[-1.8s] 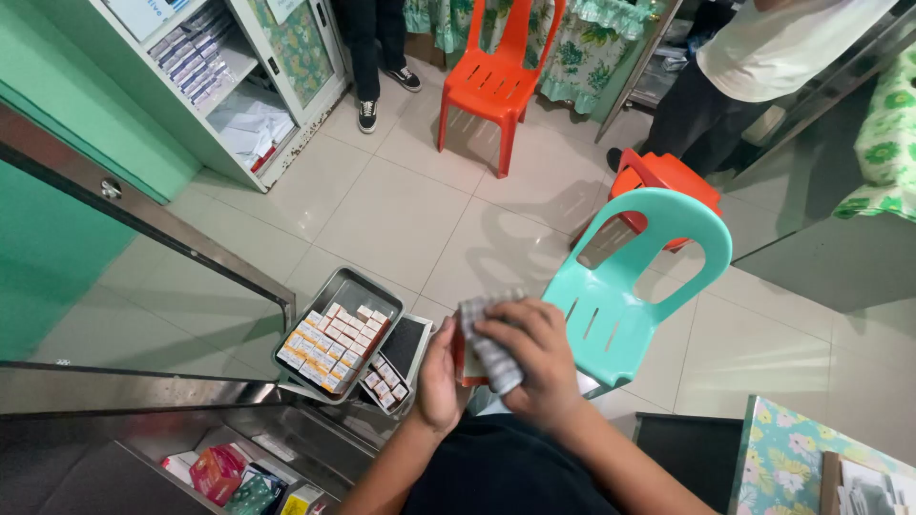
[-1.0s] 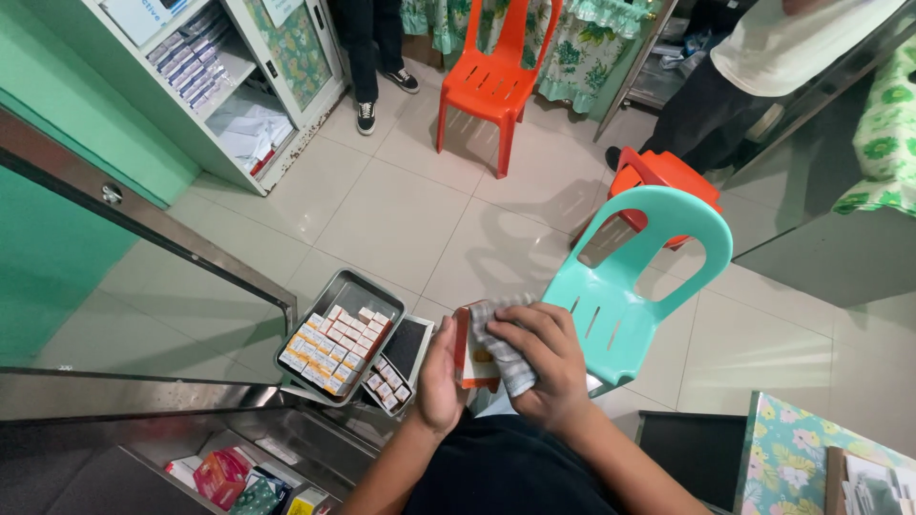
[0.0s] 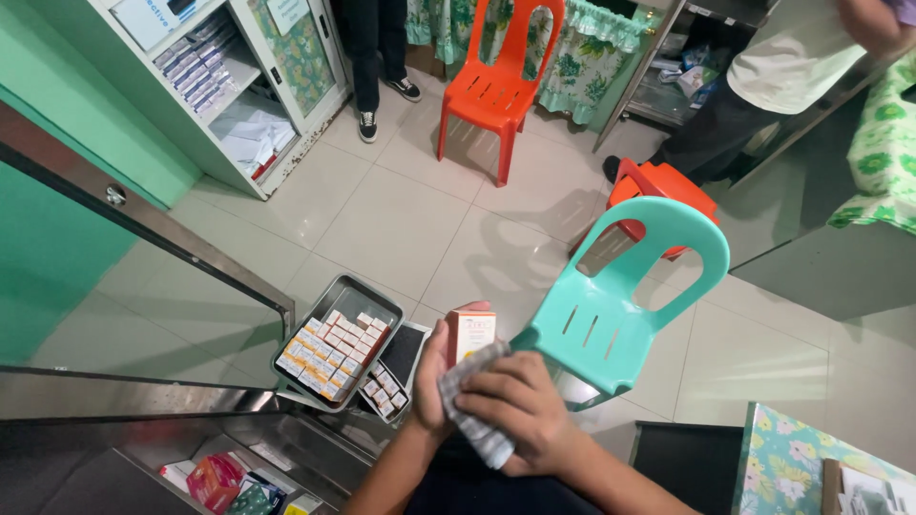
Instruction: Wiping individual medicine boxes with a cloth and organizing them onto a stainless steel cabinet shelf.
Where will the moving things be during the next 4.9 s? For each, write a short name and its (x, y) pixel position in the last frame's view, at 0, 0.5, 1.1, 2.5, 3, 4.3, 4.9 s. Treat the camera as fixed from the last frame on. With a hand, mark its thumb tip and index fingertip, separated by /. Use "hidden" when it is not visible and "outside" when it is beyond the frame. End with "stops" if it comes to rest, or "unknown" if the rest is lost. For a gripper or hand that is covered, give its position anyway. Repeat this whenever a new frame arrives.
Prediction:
gray checkered cloth: (474, 402) (484, 387) (504, 360) (502, 361) (509, 359) (490, 366) (507, 353)
orange and white medicine box: (471, 345) (470, 346) (477, 360) (480, 377) (482, 361) (471, 354) (481, 368)
left hand: (439, 321)/(484, 309) (438, 326)/(481, 310) (459, 330)/(501, 319) (468, 340)/(501, 327) (475, 331)/(488, 310) (453, 324)/(504, 316) (469, 323)/(507, 323)
right hand: (489, 444)/(458, 403) (487, 409)/(470, 381) (500, 374)/(488, 348) (500, 381)/(487, 353) (510, 382)/(501, 352) (489, 389)/(478, 360) (509, 371)/(497, 343)

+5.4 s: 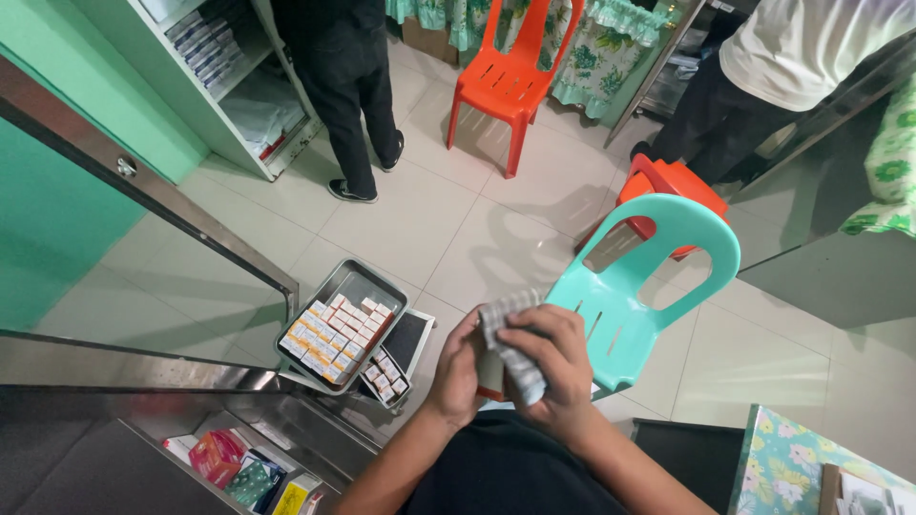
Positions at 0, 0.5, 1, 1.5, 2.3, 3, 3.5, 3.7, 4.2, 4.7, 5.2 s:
gray checkered cloth: (512, 343) (512, 354) (499, 339) (504, 337) (504, 336) (545, 317) (523, 321) (513, 341) (511, 328) (463, 266) (405, 219)
orange and white medicine box: (491, 366) (482, 367) hidden hidden hidden (496, 323) (488, 317) (481, 313) (469, 306) (422, 262) (364, 219)
left hand: (490, 329)/(510, 311) (480, 336)/(499, 319) (505, 349)/(505, 322) (491, 340)/(497, 311) (493, 336)/(496, 311) (504, 331)/(490, 302) (501, 328)/(477, 302) (498, 322)/(474, 298) (480, 320)/(455, 292) (431, 260)/(413, 243) (348, 218)/(340, 205)
right hand: (510, 363)/(502, 333) (510, 371)/(503, 343) (495, 361)/(485, 342) (498, 363)/(487, 344) (495, 369)/(483, 345) (544, 310)/(533, 298) (527, 307)/(522, 300) (508, 321)/(503, 315) (501, 328)/(501, 299) (465, 272)/(461, 247) (427, 224)/(388, 204)

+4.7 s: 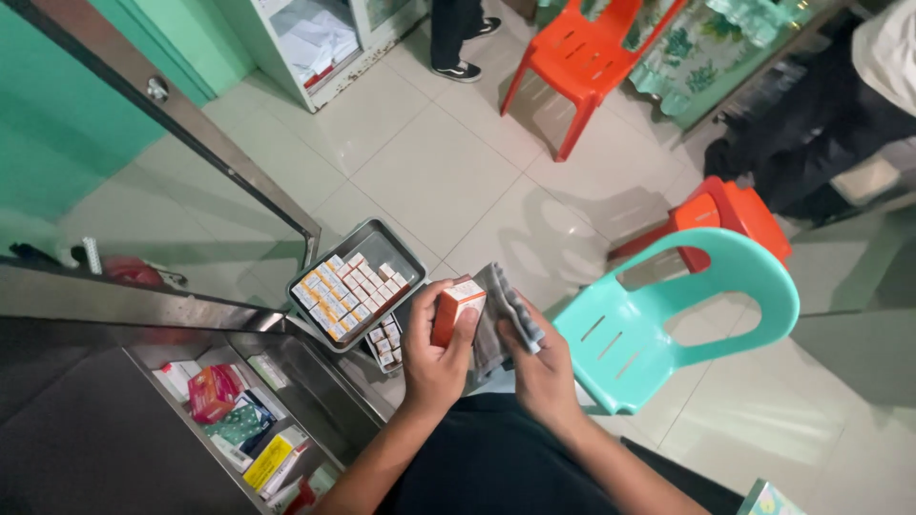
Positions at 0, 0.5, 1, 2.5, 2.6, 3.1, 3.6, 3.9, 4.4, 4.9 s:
gray checkered cloth: (501, 316) (449, 254) (412, 243) (320, 311) (313, 332) (233, 336) (208, 338) (230, 383) (170, 381) outside
orange and white medicine box: (458, 310) (403, 242) (369, 243) (294, 306) (278, 314) (246, 367) (136, 412) (79, 427) (49, 504) hidden
left hand: (469, 312)/(453, 285) (386, 242)/(378, 215) (369, 251)/(336, 231) (284, 322)/(255, 278) (268, 331)/(236, 292) (234, 369)/(227, 337) (120, 433)/(76, 407) (84, 444)/(40, 423) outside/(15, 494) outside
right hand: (502, 326)/(503, 292) (473, 265)/(434, 234) (442, 245)/(396, 232) (342, 324)/(307, 315) (330, 344)/(297, 343) (248, 347)/(224, 335) (204, 339)/(175, 337) (179, 384)/(188, 377) (148, 386)/(140, 388) outside

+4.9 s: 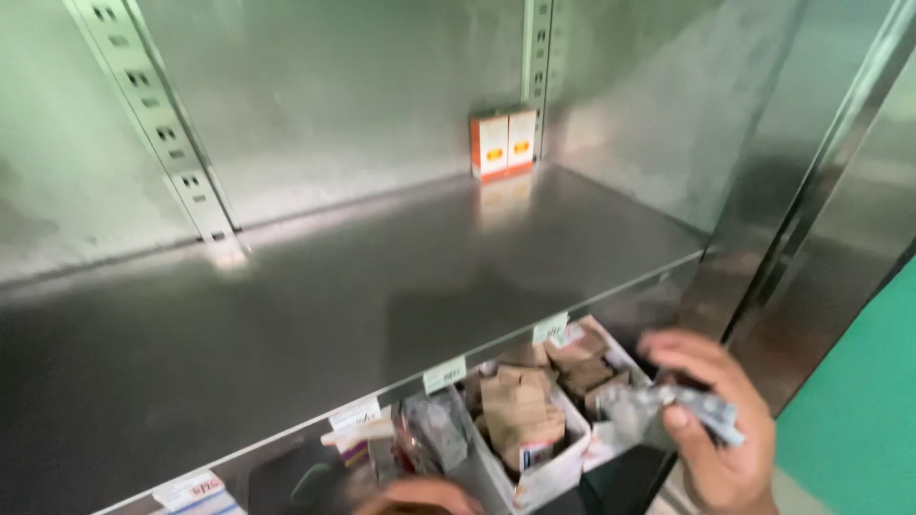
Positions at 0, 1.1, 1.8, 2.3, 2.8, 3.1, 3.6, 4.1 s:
gray checkered cloth: (661, 415) (595, 349) (570, 335) hidden hidden hidden (571, 332) (569, 332)
orange and white medicine box: hidden (483, 163) (473, 182) (435, 183) (437, 176) (435, 179) (441, 172) (447, 174)
left hand: outside/(459, 501) (484, 147)/(488, 110) (468, 166)/(464, 162) (434, 173)/(431, 160) (431, 160)/(430, 151) (440, 171)/(451, 138) (427, 192)/(449, 185) (442, 194)/(478, 183)
right hand: (668, 412)/(653, 363) (571, 332)/(573, 297) (550, 327)/(561, 290) (572, 322)/(567, 306) (570, 317)/(567, 297) (570, 321)/(564, 300) (565, 317)/(567, 295) (559, 322)/(570, 292)

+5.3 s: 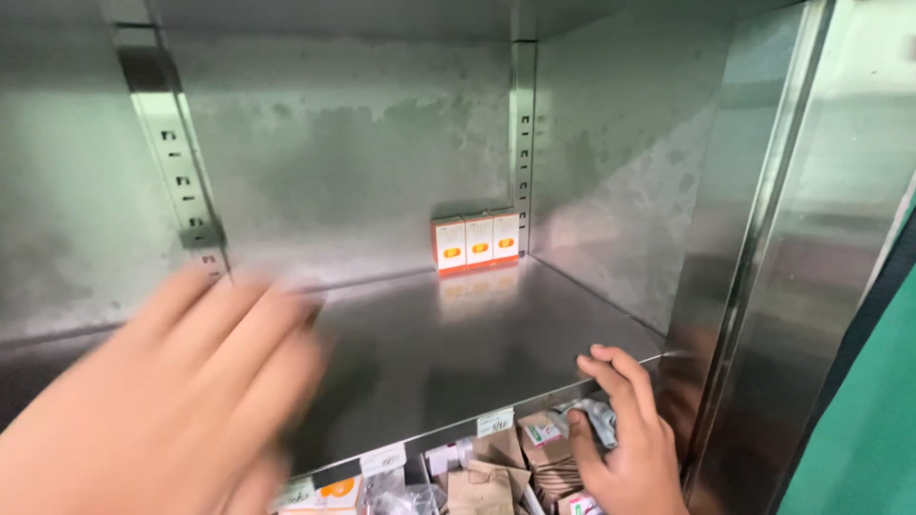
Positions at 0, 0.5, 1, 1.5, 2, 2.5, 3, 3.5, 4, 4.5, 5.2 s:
gray checkered cloth: (595, 421) (631, 451) outside hidden hidden hidden hidden hidden hidden hidden hidden
right hand: (578, 417)/(584, 363) (628, 438)/(630, 377) unknown

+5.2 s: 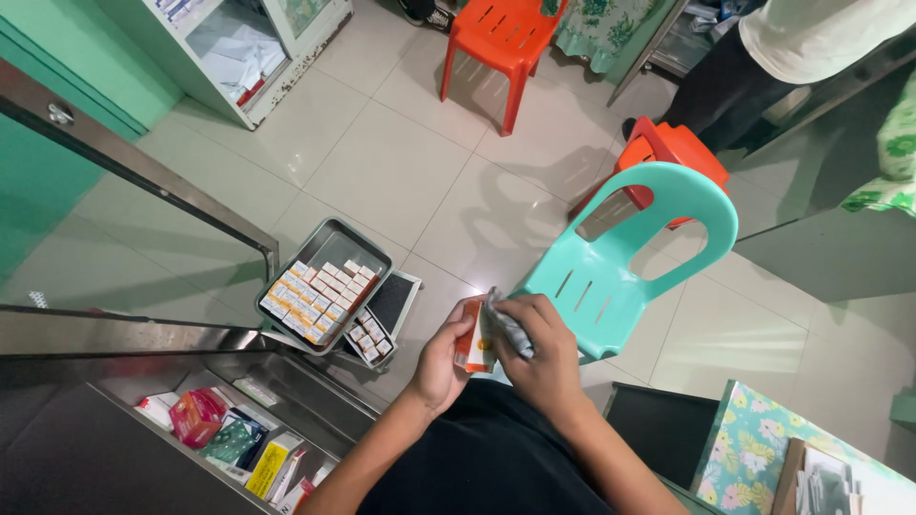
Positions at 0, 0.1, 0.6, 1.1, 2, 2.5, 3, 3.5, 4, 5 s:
gray checkered cloth: (508, 326) (492, 338) (490, 332) (494, 333) (481, 362) (471, 373) (471, 364) (479, 299) (414, 268) (433, 180)
orange and white medicine box: (475, 336) (471, 336) (470, 341) (472, 341) (472, 331) (469, 329) (458, 321) (458, 313) (425, 256) (415, 257)
left hand: (469, 319)/(487, 295) (465, 319)/(483, 294) (457, 309)/(482, 298) (459, 310)/(483, 298) (458, 312)/(482, 301) (455, 312)/(483, 299) (444, 304)/(471, 284) (436, 287)/(461, 265) (382, 234)/(404, 210) (382, 187)/(398, 168)
right hand: (495, 333)/(491, 310) (484, 344)/(479, 321) (482, 337)/(476, 313) (483, 342)/(481, 319) (475, 366)/(466, 340) (467, 377)/(455, 351) (460, 372)/(455, 344) (460, 314)/(454, 288) (409, 275)/(392, 252) (426, 193)/(408, 182)

